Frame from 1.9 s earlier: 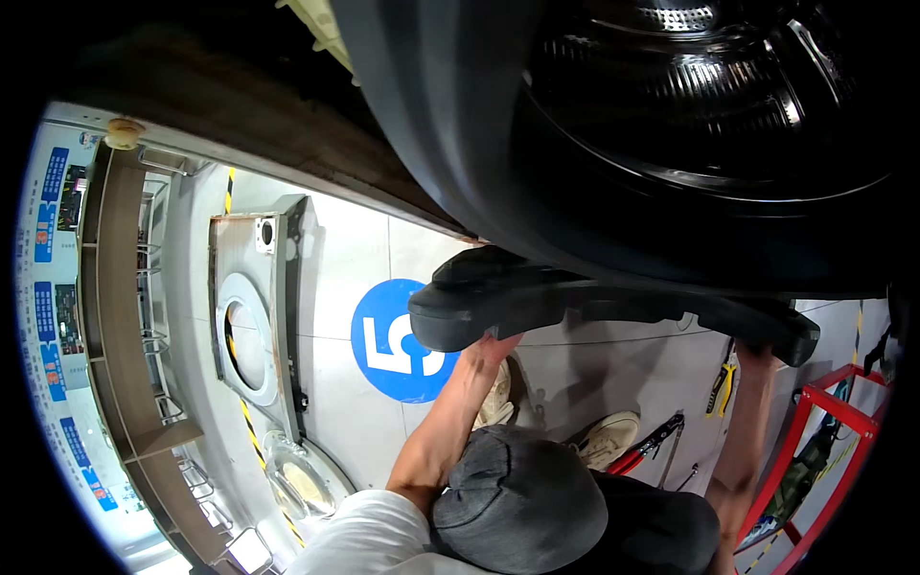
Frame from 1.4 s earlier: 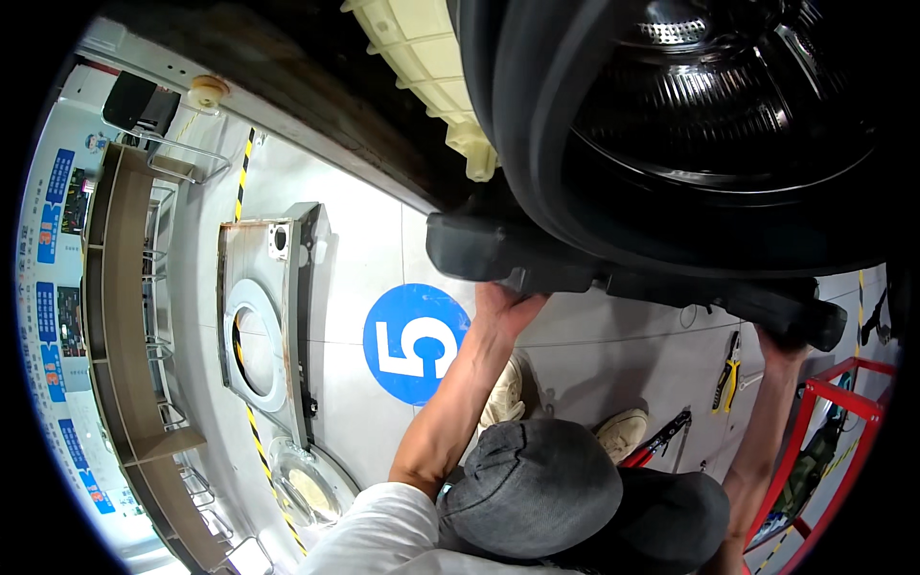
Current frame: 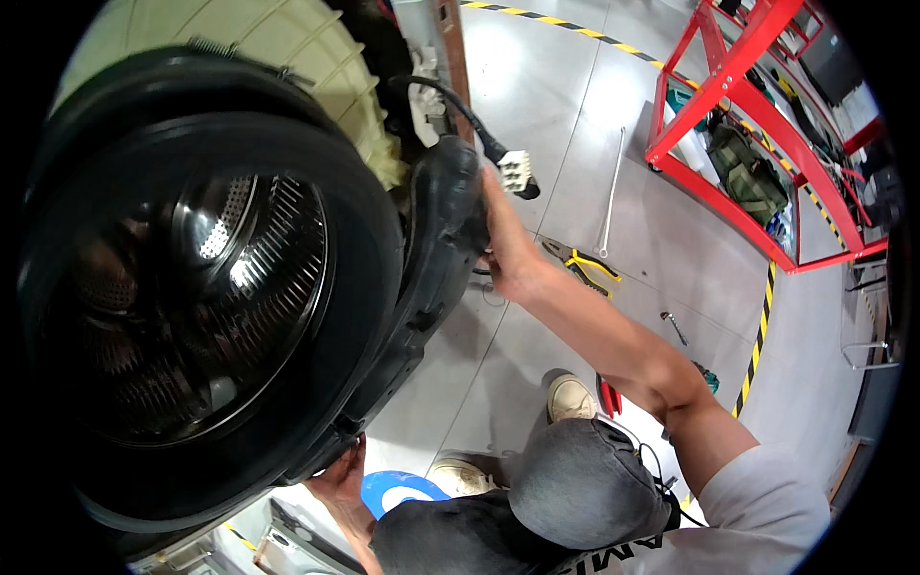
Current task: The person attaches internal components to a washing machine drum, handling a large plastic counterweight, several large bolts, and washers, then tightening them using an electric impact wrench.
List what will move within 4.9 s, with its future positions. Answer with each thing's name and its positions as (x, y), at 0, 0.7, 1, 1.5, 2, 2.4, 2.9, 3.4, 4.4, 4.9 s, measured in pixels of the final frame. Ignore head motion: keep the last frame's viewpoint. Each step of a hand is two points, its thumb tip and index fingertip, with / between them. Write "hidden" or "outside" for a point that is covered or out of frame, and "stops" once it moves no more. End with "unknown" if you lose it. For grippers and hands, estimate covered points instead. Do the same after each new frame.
large black plastic counterweight: (413, 323) (394, 314) (400, 303) (395, 328) (385, 346) (413, 297) (358, 386) (347, 395) (362, 358) (362, 354)
left hand: (286, 456)/(320, 431) (286, 454)/(315, 426) (288, 444)/(321, 416) (289, 443)/(322, 401) (290, 427)/(327, 388) (294, 446)/(323, 414) (302, 445)/(337, 407) (305, 438)/(341, 402) (320, 446)/(335, 390) (311, 451)/(328, 393)
right hand: (490, 167)/(444, 191) (433, 140)/(426, 182) (436, 162)/(427, 173) (496, 146)/(464, 171) (498, 110)/(481, 136) (432, 141)/(422, 169) (468, 119)/(455, 139) (461, 115)/(454, 130) (450, 113)/(445, 117) (451, 114)/(453, 123)

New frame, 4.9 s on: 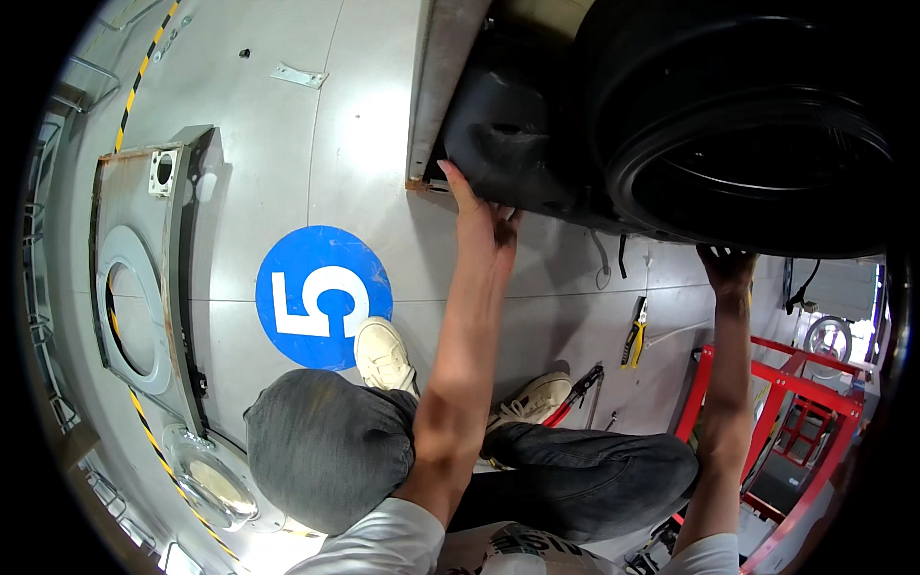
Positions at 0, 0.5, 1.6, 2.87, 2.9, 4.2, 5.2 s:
large black plastic counterweight: (568, 194) (553, 184) (568, 203) (585, 212) (587, 211) (604, 226) (576, 219)
left hand: (439, 168)/(487, 162) (428, 174)/(481, 164) (414, 169)/(464, 154) (426, 168)/(458, 175) (423, 166)/(458, 183) (432, 178)/(409, 167) (449, 204)/(418, 186)
right hand: (761, 234)/(735, 222) (751, 231)/(724, 219) (749, 216)/(717, 210) (699, 245)/(683, 241) (698, 246)/(685, 245) (701, 238)/(708, 254) (701, 241)/(706, 252)

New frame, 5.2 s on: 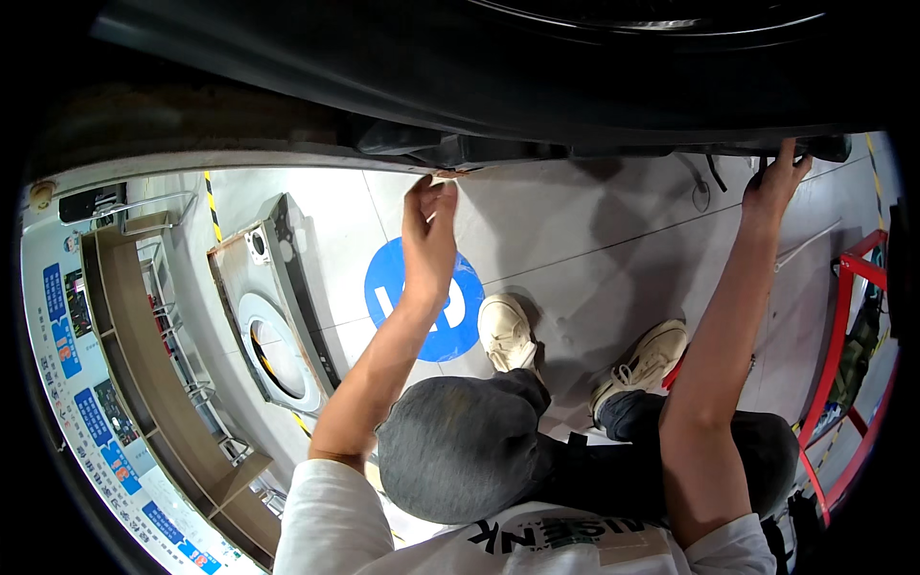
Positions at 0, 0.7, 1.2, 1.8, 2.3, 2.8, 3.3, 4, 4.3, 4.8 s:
large black plastic counterweight: (604, 149) (668, 143) (685, 143) (635, 142) (635, 142) (628, 151) (632, 148) (642, 146) (634, 153) (631, 163)
left hand: (455, 191)/(438, 179) (409, 170)/(413, 154) (434, 201)/(435, 203) (526, 196)/(536, 186) (528, 208)/(521, 198) (423, 166)/(382, 160) (418, 157)/(338, 121) (402, 156)/(327, 113) (403, 167)/(330, 123) (419, 200)/(366, 158)
right hand: (786, 123)/(803, 136) (801, 161)/(777, 136) (767, 155)/(749, 141) (742, 171)/(723, 165) (713, 158)/(695, 162) (698, 137)/(665, 134) (650, 124)/(636, 124) (639, 129)/(637, 130) (652, 134)/(639, 129) (667, 138)/(645, 135)

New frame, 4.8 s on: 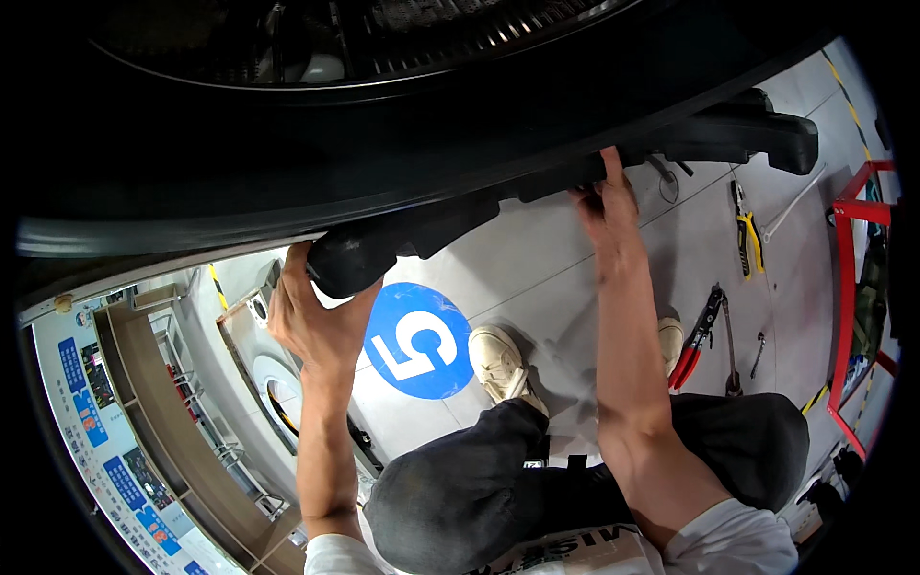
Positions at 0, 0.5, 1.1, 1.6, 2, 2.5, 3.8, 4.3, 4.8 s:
large black plastic counterweight: (553, 180) (520, 186) (499, 195) (517, 184) (517, 191) (518, 185) hidden (456, 182) (471, 160)
left hand: (368, 258)/(307, 233) (338, 253)/(276, 210) (318, 248)/(255, 205) (321, 229)/(258, 183) (308, 252)/(237, 190) (281, 271)/(195, 211) (272, 236)/(250, 177) (400, 199)/(416, 200) (430, 173)/(440, 184)
right hand: (605, 138)/(591, 140) (599, 145)/(586, 155) (587, 140)/(576, 149) (595, 129)/(587, 142) (599, 146)/(585, 147) (614, 140)/(589, 141) (583, 129)/(582, 103) (626, 86)/(598, 85) (614, 84)/(586, 85)

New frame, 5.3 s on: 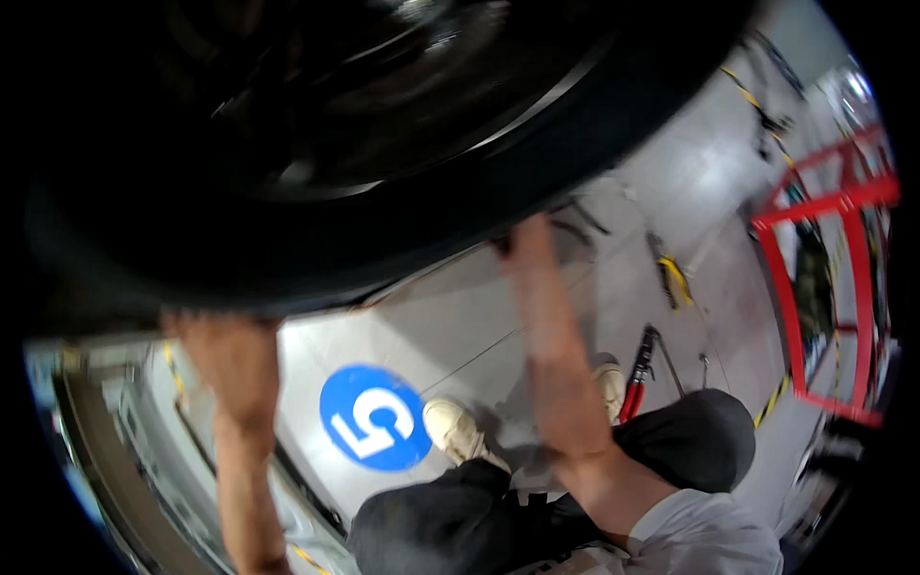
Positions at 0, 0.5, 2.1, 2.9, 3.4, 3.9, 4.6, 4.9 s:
large black plastic counterweight: (388, 287) (526, 165) (548, 165) (384, 276) (427, 230) (464, 192) (466, 226) (465, 235)
left hand: (274, 300)/(234, 258) (211, 287)/(173, 243) (215, 277)/(184, 245) (256, 273)/(213, 243) unknown
right hand: (518, 186)/(503, 180) (475, 186)/(473, 200) (591, 143)/(588, 151) (522, 304)/(515, 278) unknown

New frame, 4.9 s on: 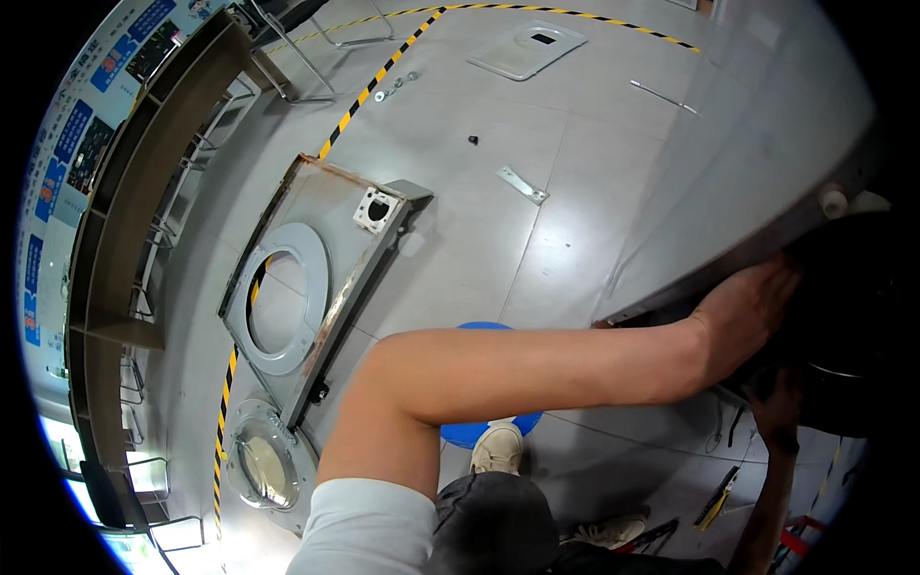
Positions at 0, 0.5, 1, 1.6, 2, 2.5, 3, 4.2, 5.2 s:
large black plastic counterweight: (740, 377) (742, 344) (734, 330) (729, 329) (738, 339) (738, 339) hidden hidden hidden
round metal washer: (413, 75) (413, 75) (413, 75) (413, 75) (413, 75) (413, 75) (413, 75) (413, 75) (408, 93)
left hand: (755, 326)/(780, 287) (739, 283)/(765, 253) (719, 290)/(759, 253) (717, 293)/(757, 251) (653, 370)/(678, 342) (527, 572)/(512, 546) (414, 536)/(409, 533) (357, 117)/(346, 127) (394, 114)/(394, 110)
right hand: (750, 396)/(784, 361) (749, 392)/(784, 344) (695, 434)/(704, 423) (690, 433)/(698, 424) (675, 437)/(680, 428) (596, 441)/(603, 429) (585, 455)/(598, 457) (418, 82)/(431, 89) (409, 98)/(411, 101)

